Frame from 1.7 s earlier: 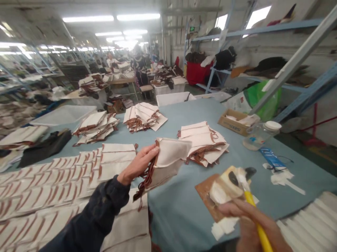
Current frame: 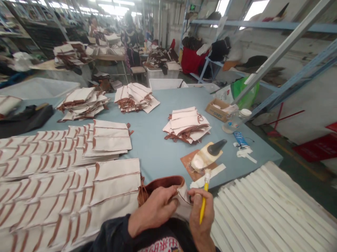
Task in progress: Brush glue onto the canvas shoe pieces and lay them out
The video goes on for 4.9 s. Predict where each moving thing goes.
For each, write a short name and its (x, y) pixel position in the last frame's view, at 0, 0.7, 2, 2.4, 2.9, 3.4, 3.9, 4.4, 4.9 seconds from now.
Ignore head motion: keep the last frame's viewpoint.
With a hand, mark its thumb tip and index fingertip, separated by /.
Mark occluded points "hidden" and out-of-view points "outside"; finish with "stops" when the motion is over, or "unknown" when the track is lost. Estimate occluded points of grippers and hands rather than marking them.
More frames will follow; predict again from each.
cream canvas shoe piece with brown lining: (167, 196) (171, 171) (158, 165) (160, 165) (160, 166) (161, 165) (178, 165) (183, 176) (169, 168)
yellow-handled glue brush: (204, 196) (233, 189) (211, 164) (206, 172) (213, 170) (213, 177) (231, 165) (223, 161) (202, 168)
left hand: (176, 203)/(184, 196) (173, 188)/(186, 181) (168, 186)/(179, 186) (171, 183)/(181, 186) (171, 186)/(181, 187) (170, 184)/(181, 186) (165, 162)/(170, 164) (168, 166)/(167, 173) (167, 174)/(170, 181)
right hand: (198, 195)/(194, 195) (226, 185)/(219, 180) (205, 160)/(203, 163) (203, 172)/(201, 171) (208, 166)/(207, 169) (217, 173)/(213, 175) (234, 159)/(229, 163) (227, 151)/(219, 161) (205, 159)/(200, 168)

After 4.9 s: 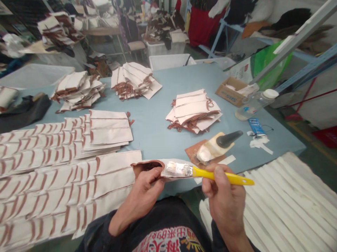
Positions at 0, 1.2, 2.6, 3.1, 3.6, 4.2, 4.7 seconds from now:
cream canvas shoe piece with brown lining: (168, 170) (168, 163) (170, 165) (178, 168) (158, 168) (172, 180) (175, 186)
yellow-handled glue brush: (210, 175) (207, 170) (217, 170) (213, 168) (207, 166) (208, 168) (217, 186)
left hand: (166, 177)/(170, 184) (165, 174)/(169, 185) (168, 177)/(175, 185) (176, 192)/(180, 194) (145, 165)/(146, 169) (163, 170)/(156, 183) (170, 172)/(168, 175)
right hand: (215, 166)/(206, 172) (214, 157)/(208, 169) (220, 158)/(219, 169) unknown

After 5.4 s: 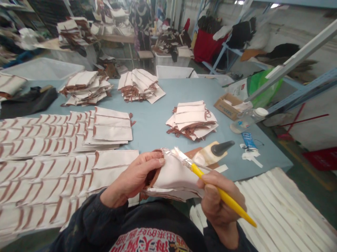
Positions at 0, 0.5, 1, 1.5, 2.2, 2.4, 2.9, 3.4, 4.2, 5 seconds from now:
cream canvas shoe piece with brown lining: (174, 175) (174, 172) (172, 166) (178, 166) (171, 158) (170, 158) (170, 171) (170, 165) (159, 172) (162, 182)
yellow-handled glue brush: (210, 183) (218, 190) (206, 181) (213, 180) (209, 180) (210, 183) (194, 152) (203, 139) (216, 219) (224, 217)
left hand: (170, 162)/(167, 167) (169, 161)/(168, 165) (170, 156)/(166, 164) (168, 162)/(171, 169) (166, 176)/(169, 183) (164, 176)/(166, 185) (169, 158)/(171, 171) (157, 177)/(164, 184) (160, 185)/(166, 191) (160, 190)/(165, 194)
right hand: (207, 186)/(201, 184) (213, 192)/(207, 188) (202, 182)/(196, 179) (218, 181)/(206, 180) (205, 172)/(198, 180) (214, 175)/(204, 184) (191, 150)/(187, 148) (203, 135)/(199, 134) (223, 200)/(208, 210) (237, 205)/(219, 215)

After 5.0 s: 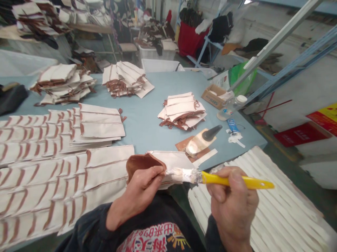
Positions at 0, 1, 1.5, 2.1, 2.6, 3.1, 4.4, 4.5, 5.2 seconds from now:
cream canvas shoe piece with brown lining: (161, 167) (171, 184) (172, 180) (174, 172) (175, 174) (163, 170) (171, 178) (171, 177) (176, 180)
yellow-handled glue brush: (219, 179) (206, 183) (218, 176) (207, 144) (210, 142) (207, 185) (208, 171) (207, 172) (229, 169)
left hand: (160, 174)/(165, 177) (171, 162)/(170, 167) (170, 163)/(168, 167) (157, 167)/(163, 159) (166, 176)/(166, 185) (159, 176)/(161, 185) (169, 166)/(172, 167) (170, 166)/(172, 168) (169, 169)/(172, 170)
right hand: (228, 167)/(214, 180) (203, 187)/(194, 183) (212, 177)/(203, 172) (205, 141)/(198, 139) (210, 138)/(201, 140) (209, 176)/(196, 181) (205, 168)/(195, 171) (205, 171)/(195, 173) (230, 166)/(216, 162)

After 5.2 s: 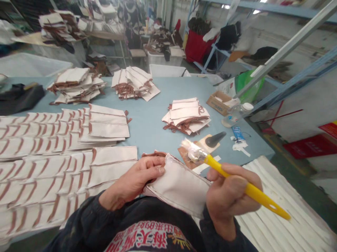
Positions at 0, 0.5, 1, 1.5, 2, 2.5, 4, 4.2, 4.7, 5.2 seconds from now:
cream canvas shoe piece with brown lining: (176, 183) (173, 177) (166, 176) (169, 173) (168, 172) (171, 168) (180, 174) (178, 170) (167, 160) (168, 157)
yellow-handled glue brush: (229, 176) (208, 155) (217, 161) (215, 192) (204, 178) (219, 161) hidden (198, 196) (239, 187) (215, 190)
left hand: (170, 172)/(174, 173) (160, 175)/(164, 180) (163, 185)/(162, 199) (161, 182)/(160, 195) (160, 177)/(160, 190) (167, 165)/(165, 174) (167, 168)/(171, 169) (171, 169)/(174, 171) (160, 176)/(162, 188) (163, 175)/(168, 183)
right hand: (230, 173)/(217, 168) (205, 150)/(199, 149) (218, 154)/(207, 156) (216, 180)/(202, 189) (215, 173)/(202, 181) (223, 151)/(210, 163) unknown

